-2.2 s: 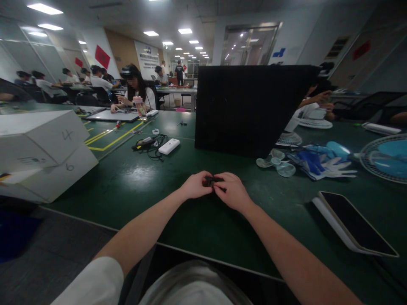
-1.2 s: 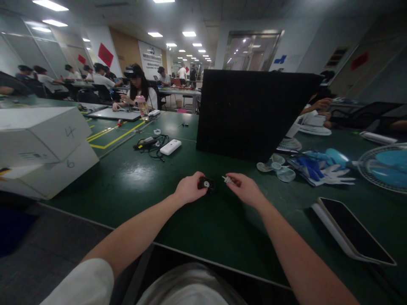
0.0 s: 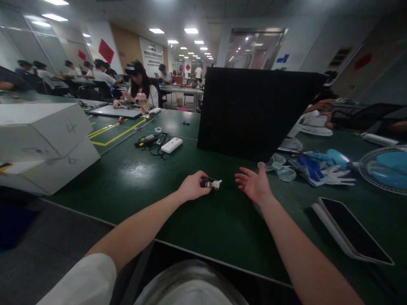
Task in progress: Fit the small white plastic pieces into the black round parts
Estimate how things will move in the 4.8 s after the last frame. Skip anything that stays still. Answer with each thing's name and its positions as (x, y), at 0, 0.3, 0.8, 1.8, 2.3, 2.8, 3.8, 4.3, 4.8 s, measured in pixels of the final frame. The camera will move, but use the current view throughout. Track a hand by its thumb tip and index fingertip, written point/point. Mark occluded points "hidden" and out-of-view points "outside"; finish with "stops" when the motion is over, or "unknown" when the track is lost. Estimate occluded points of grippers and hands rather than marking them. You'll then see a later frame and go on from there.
black round plastic housing: (207, 182) (207, 182) (208, 182) (151, 165) (157, 169) (160, 168) (236, 181) (221, 178) (207, 180)
white plastic piece with stem: (217, 184) (217, 184) (217, 184) (159, 168) hidden hidden hidden hidden hidden
left hand: (210, 190)/(208, 179) (209, 189)/(208, 178) (210, 189)/(209, 178) (153, 168)/(153, 158) (161, 173)/(159, 159) (166, 171)/(161, 160) (241, 185)/(240, 179) (222, 169)/(221, 166) (204, 191)/(210, 168)
right hand: (260, 165)/(239, 169) (276, 169)/(250, 166) (275, 168)/(248, 167) (276, 169)/(250, 167) (273, 168)/(249, 167) (269, 167)/(248, 168) (274, 168)/(253, 168) (219, 186)/(222, 170) (213, 188)/(211, 175)

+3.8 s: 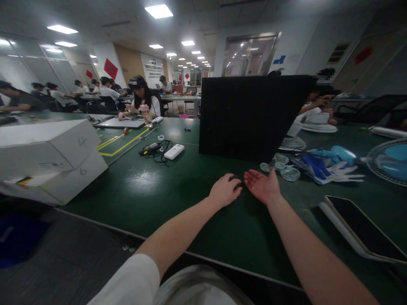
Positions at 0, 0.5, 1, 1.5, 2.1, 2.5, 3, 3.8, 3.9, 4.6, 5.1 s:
black round plastic housing: (237, 183) (222, 181) (208, 183) (204, 183) (206, 184) (206, 186) stops
small white plastic disc: hidden hidden hidden (217, 183) (220, 179) (210, 187) stops
left hand: (242, 187)/(241, 181) (222, 171)/(221, 169) (206, 194)/(210, 172) (201, 187)/(203, 176) (204, 189)/(205, 179) (209, 193)/(209, 183) stops
right hand: (274, 169)/(253, 169) (220, 188)/(222, 172) (215, 190)/(212, 178) (218, 186)/(218, 184) (218, 181)/(218, 177) (212, 191)/(210, 189) (214, 192)/(212, 190) (214, 194)/(210, 190) (214, 194)/(209, 188) (214, 195)/(209, 189) (227, 184)/(230, 180)

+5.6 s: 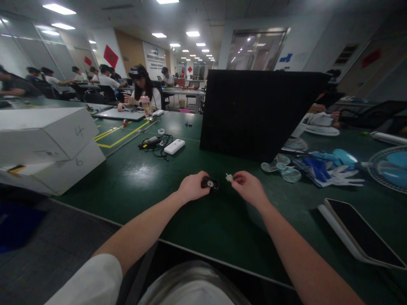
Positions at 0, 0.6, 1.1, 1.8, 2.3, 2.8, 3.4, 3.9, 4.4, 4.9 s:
black round plastic housing: (210, 183) (208, 183) (210, 185) (208, 183) (208, 182) (206, 181) (153, 165) (158, 167) (170, 173) (199, 175)
small white plastic disc: (211, 184) (210, 184) (213, 187) (211, 184) (210, 184) (208, 182) (183, 176) (164, 172) (164, 172) hidden
white plastic piece with stem: (230, 178) (217, 186) (222, 185) (218, 185) (217, 184) (215, 182) (161, 165) (155, 181) (155, 181) hidden
left hand: (208, 188)/(208, 178) (210, 190)/(211, 182) (210, 191)/(212, 181) (210, 189)/(211, 178) (210, 189)/(210, 178) (208, 188)/(206, 177) (158, 168)/(153, 160) (159, 169)/(159, 162) (177, 177)/(173, 163) (208, 184)/(206, 174)
right hand: (232, 182)/(232, 178) (222, 186)/(220, 187) (224, 184)/(222, 183) (274, 168)/(252, 167) (272, 167)/(251, 167) (270, 167)/(250, 168) stops

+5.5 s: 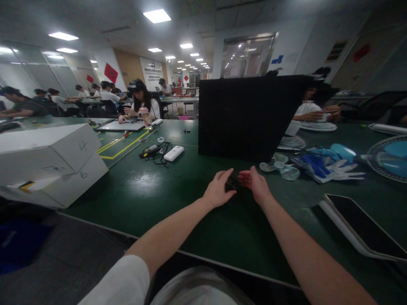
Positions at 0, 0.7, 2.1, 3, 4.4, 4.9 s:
black round plastic housing: (231, 183) (213, 184) (210, 186) (203, 178) (211, 184) (210, 185)
small white plastic disc: hidden hidden (219, 186) (205, 177) (211, 185) (213, 188)
left hand: (234, 191)/(232, 169) (210, 190)/(212, 175) (211, 192)/(212, 179) (203, 181)/(201, 171) (209, 190)/(208, 178) (214, 193)/(213, 181)
right hand: (250, 166)/(240, 173) (219, 188)/(219, 176) (221, 190)/(220, 192) (223, 188)/(226, 184) (230, 181)/(225, 178) (220, 183)/(216, 183)

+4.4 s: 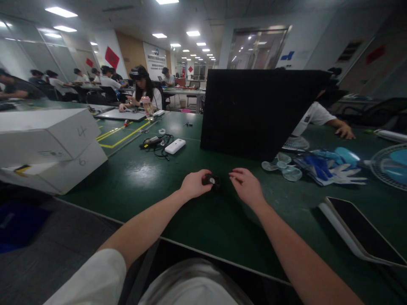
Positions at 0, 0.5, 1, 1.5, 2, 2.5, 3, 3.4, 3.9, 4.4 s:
black round plastic housing: (212, 180) (212, 181) (211, 180) (211, 179) (210, 179) (167, 167) (148, 166) (153, 170) (157, 167) (197, 173)
white plastic piece with stem: hidden (221, 185) (221, 180) (220, 180) (220, 179) (174, 167) (155, 168) hidden hidden hidden
left hand: (210, 186)/(211, 173) (215, 190)/(215, 177) (214, 186)/(212, 174) (213, 185)/(212, 174) (212, 185)/(211, 173) (170, 174)/(167, 163) (149, 168)/(149, 158) (157, 171)/(155, 159) (164, 170)/(157, 159) (203, 179)/(200, 166)
right hand: (233, 178)/(228, 175) (223, 179)/(219, 179) (270, 166)/(240, 168) (241, 173)/(241, 171) (261, 165)/(239, 171) (257, 167)/(244, 171) (264, 167)/(244, 169) (266, 167)/(244, 169) (263, 166)/(243, 169) (270, 168)/(249, 168)

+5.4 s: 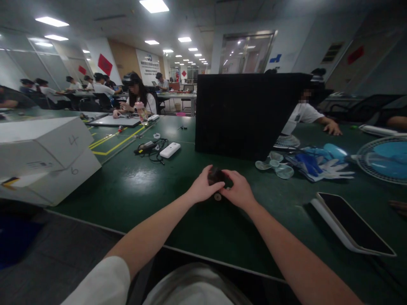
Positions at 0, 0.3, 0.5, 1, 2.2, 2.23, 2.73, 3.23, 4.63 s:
black round plastic housing: (218, 177) (212, 181) (212, 182) (205, 176) (210, 181) (210, 181) (210, 180) (208, 177) (210, 184)
small white plastic disc: (218, 197) (218, 197) (218, 197) (218, 196) (214, 182) (212, 182) (211, 180) (208, 178) (212, 186)
white plastic piece with stem: hidden hidden hidden hidden hidden hidden (245, 192) (256, 189) (221, 185)
left hand: (220, 181)/(213, 166) (208, 186)/(210, 172) (209, 187)/(211, 173) (204, 179)/(204, 168) (214, 188)/(213, 177) (214, 189)/(213, 177) (211, 183)/(209, 173) (209, 181)/(206, 172) (213, 191)/(213, 179)
right hand: (219, 187)/(218, 173) (217, 191)/(214, 177) (216, 192)/(213, 178) (217, 199)/(216, 197) (219, 188)/(217, 186) (217, 189)/(215, 187) (245, 183)/(238, 177) (254, 192)/(254, 184) (220, 187)/(219, 184)

